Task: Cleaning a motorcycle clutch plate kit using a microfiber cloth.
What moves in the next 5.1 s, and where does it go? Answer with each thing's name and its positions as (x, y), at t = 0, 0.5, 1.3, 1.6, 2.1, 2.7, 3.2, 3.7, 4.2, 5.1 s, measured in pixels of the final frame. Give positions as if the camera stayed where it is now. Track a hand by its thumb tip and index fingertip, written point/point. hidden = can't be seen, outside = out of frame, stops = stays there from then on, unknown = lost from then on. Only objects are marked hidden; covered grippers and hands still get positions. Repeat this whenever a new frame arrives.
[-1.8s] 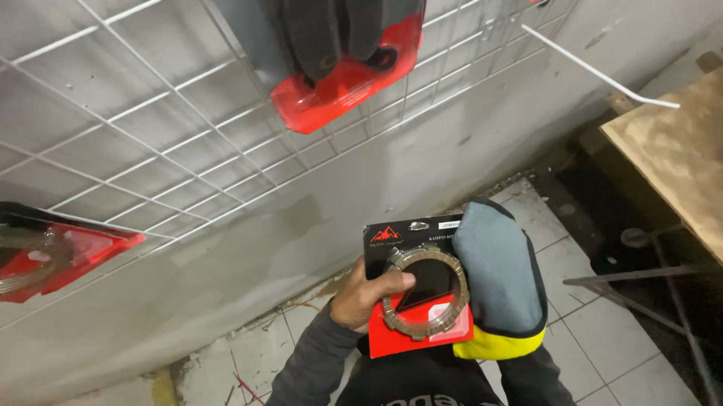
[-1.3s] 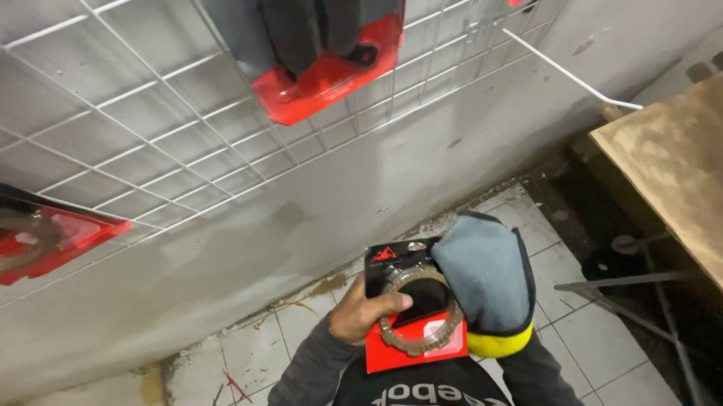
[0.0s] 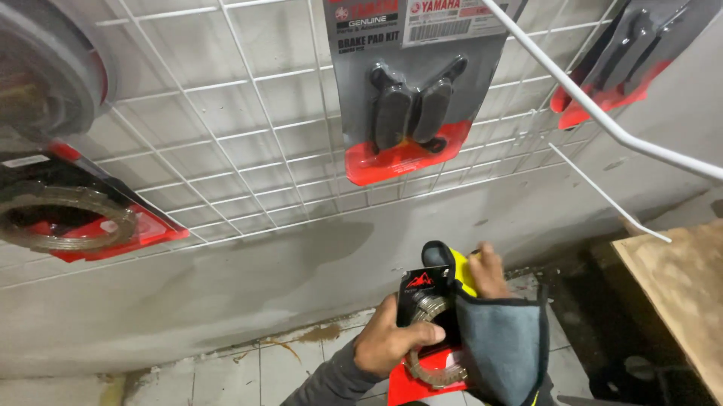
clutch plate kit in black and red pack: (430, 336) (419, 372) (388, 328) (389, 354) (387, 365) (386, 364) (375, 348) (376, 349) (392, 362) (379, 342)
yellow and grey microfiber cloth: (497, 329) (485, 323) (500, 318) (465, 333) (464, 332) (484, 315) (469, 357) (473, 361) (465, 332) (467, 332)
left hand: (433, 334)/(441, 314) (422, 350)/(433, 324) (360, 324)/(371, 290) (375, 350)/(388, 326) (372, 360)/(386, 336) (360, 358)/(377, 324) (347, 341)/(355, 319) (346, 340)/(358, 315) (373, 353)/(384, 335) (358, 334)/(366, 319)
right hand: (499, 288)/(503, 276) (449, 321)/(446, 296) (456, 328)/(457, 300) (448, 299)/(443, 280) (447, 311)/(440, 277) (448, 300)/(444, 276) (443, 316)/(436, 295) (440, 325)/(429, 302) (421, 308)/(428, 297) (438, 297)/(436, 285)

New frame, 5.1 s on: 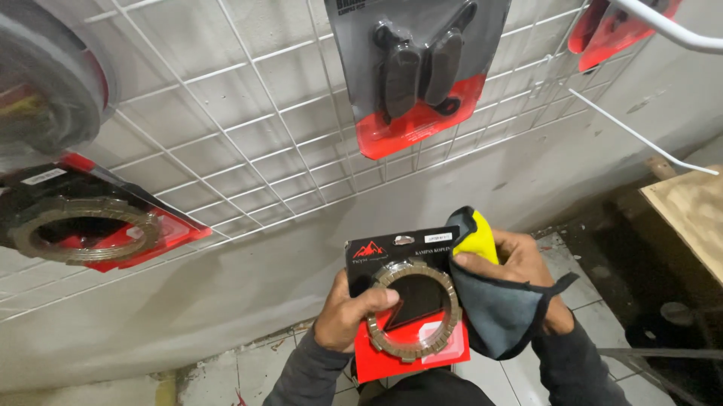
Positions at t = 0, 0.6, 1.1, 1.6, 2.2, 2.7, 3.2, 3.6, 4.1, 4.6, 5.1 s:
clutch plate kit in black and red pack: (408, 304) (400, 265) (415, 267) (432, 275) (439, 263) (419, 234) (420, 246) (420, 265) (422, 273) (415, 238) (400, 288)
yellow and grey microfiber cloth: (495, 291) (493, 282) (485, 290) (488, 242) (529, 261) (458, 270) (447, 293) (476, 271) (480, 278) (439, 301) (450, 286)
left hand: (386, 299)/(392, 283) (376, 258)/(382, 249) (392, 256)/(393, 259) (414, 264)/(419, 260) (420, 256)/(427, 249) (392, 232)/(406, 255) (382, 231)/(403, 253) (386, 233)/(409, 251) (389, 243)/(405, 272) (397, 251)/(413, 277) (401, 260)/(412, 290)
right hand: (463, 259)/(459, 248) (464, 258)/(460, 260) (483, 271)/(480, 268) (475, 217)/(482, 213) (530, 224)/(578, 222) (438, 287)/(436, 265) (429, 330)/(413, 316) (472, 300)/(457, 282) (466, 308)/(462, 268) (442, 300)/(433, 273) (450, 280)/(443, 245)

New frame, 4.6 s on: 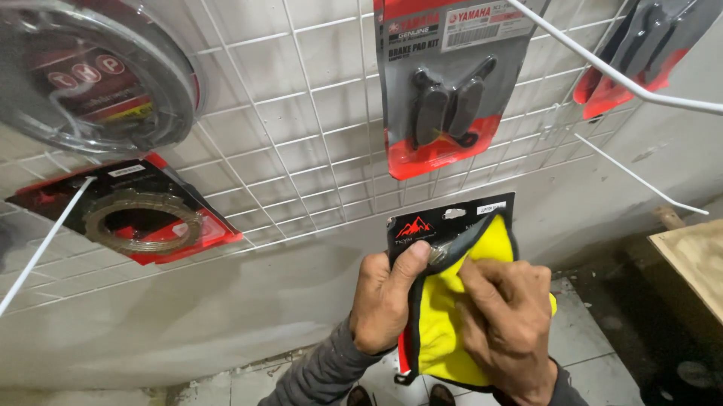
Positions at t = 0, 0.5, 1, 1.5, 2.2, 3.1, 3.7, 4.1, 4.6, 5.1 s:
clutch plate kit in black and red pack: (435, 242) (420, 287) (420, 289) (427, 283) (419, 276) (407, 255) (411, 263) (412, 257) (412, 243) (408, 236)
yellow and grey microfiber cloth: (454, 299) (464, 287) (464, 292) (467, 300) (470, 308) (461, 295) (482, 282) (480, 260) (504, 248) (545, 277)
left hand: (419, 252)/(432, 277) (422, 261)/(429, 290) (425, 267)/(428, 298) (409, 266)/(410, 296) (375, 254)/(390, 278) (366, 239)/(388, 255) (366, 239)/(378, 263) (376, 232)/(391, 254) (369, 216)/(386, 239) (357, 208)/(373, 230)
right hand: (456, 300)/(450, 271) (463, 284)/(460, 250) (472, 293)/(459, 260) (476, 288)/(476, 263) (482, 270)/(478, 257) (472, 254)/(476, 249) (480, 236)/(479, 243) (485, 206)/(496, 197) (509, 198)/(522, 196) (579, 243)/(585, 242)

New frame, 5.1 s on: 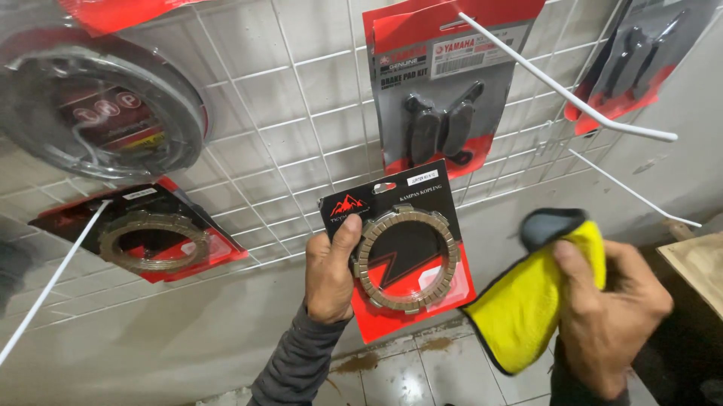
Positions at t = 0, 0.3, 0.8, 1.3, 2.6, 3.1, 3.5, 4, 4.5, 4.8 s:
clutch plate kit in black and red pack: (399, 250) (403, 253) (403, 262) (403, 264) (406, 254) (418, 261) (410, 268) (430, 268) (444, 277) (452, 271)
yellow and grey microfiber cloth: (533, 289) (488, 265) (479, 328) (485, 316) (426, 324) (436, 306) (428, 331) (416, 289) (422, 271) (427, 270)
left hand: (350, 224)/(365, 245) (354, 225)/(367, 248) (344, 234)/(352, 264) (345, 248)/(375, 250) (352, 243)/(378, 249) (381, 246)/(400, 268) (373, 250)/(395, 253) (363, 260)/(411, 261) (377, 277)/(429, 269) (390, 285)/(428, 279)
right hand: (564, 254)/(571, 253) (470, 299)/(473, 268) (513, 315)/(508, 300) (443, 339)/(452, 325) (407, 365)/(399, 340) (414, 343)/(409, 314) (416, 363)/(412, 350) (396, 325)/(386, 304) (404, 306)/(387, 264) (413, 313)/(390, 279)

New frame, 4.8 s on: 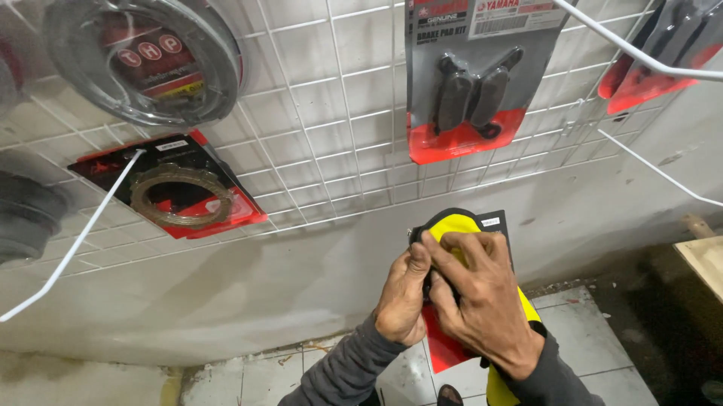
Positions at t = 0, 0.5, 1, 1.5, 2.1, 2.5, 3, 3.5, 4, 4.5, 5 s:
clutch plate kit in black and red pack: (480, 239) (450, 267) (447, 263) (450, 260) (442, 256) (440, 257) (448, 249) (457, 242) (455, 244) (460, 244) (454, 254)
yellow and grey microfiber cloth: (456, 235) (478, 248) (480, 256) (460, 270) (481, 273) (468, 308) (492, 290) (470, 259) (473, 289) (469, 288) (486, 286)
left hand: (417, 248)/(454, 247) (410, 236)/(443, 231) (404, 231)/(434, 229) (403, 227)/(434, 225) (398, 224)/(431, 217) (409, 228)/(437, 223) (432, 261)/(437, 222) (443, 280)/(444, 235) (446, 281)/(444, 236) (447, 277)/(447, 231) (441, 265)/(444, 222)
right hand: (440, 276)/(419, 241) (473, 275)/(475, 253) (467, 301)/(450, 274) (468, 300)/(452, 274) (474, 296)/(475, 279) (482, 273)/(475, 246) (526, 258)/(537, 241) (465, 289)/(456, 262) (472, 293)/(458, 274) (458, 289)/(460, 275) (475, 282)/(474, 262)

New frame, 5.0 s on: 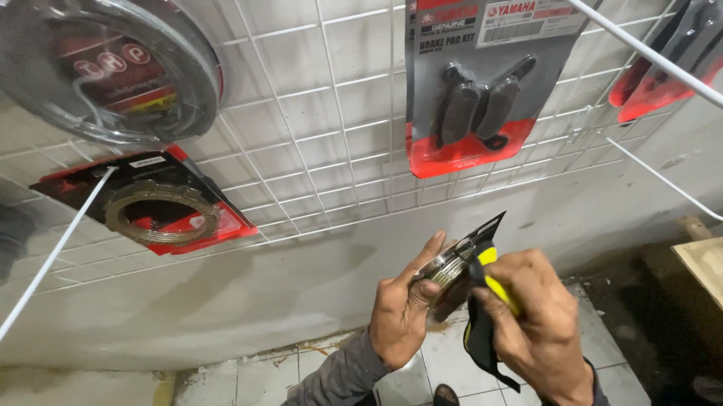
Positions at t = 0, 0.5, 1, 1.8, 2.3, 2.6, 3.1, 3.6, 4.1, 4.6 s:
clutch plate kit in black and red pack: (454, 271) (455, 283) (455, 286) (450, 277) (450, 272) (437, 266) (431, 283) (442, 258) (429, 237) (391, 227)
yellow and grey microfiber cloth: (488, 304) (468, 266) (463, 277) (450, 312) (457, 315) (491, 344) (513, 318) (506, 264) (499, 256) (493, 273)
left hand: (441, 283)/(443, 236) (435, 267)/(447, 233) (439, 265)/(449, 229) (419, 244)/(436, 217) (407, 236)/(433, 239) (381, 231)/(410, 231) (379, 252)/(402, 260) (378, 233)/(382, 270) (419, 272)/(424, 239) (370, 247)/(375, 222)
right hand: (476, 299)/(475, 279) (463, 304)/(447, 284) (465, 318)/(445, 298) (442, 353)/(424, 326) (454, 356)/(432, 332) (493, 328)/(475, 299) (534, 268)/(544, 244) (487, 268)/(497, 227) (495, 236)/(496, 204) (479, 270)/(472, 242)

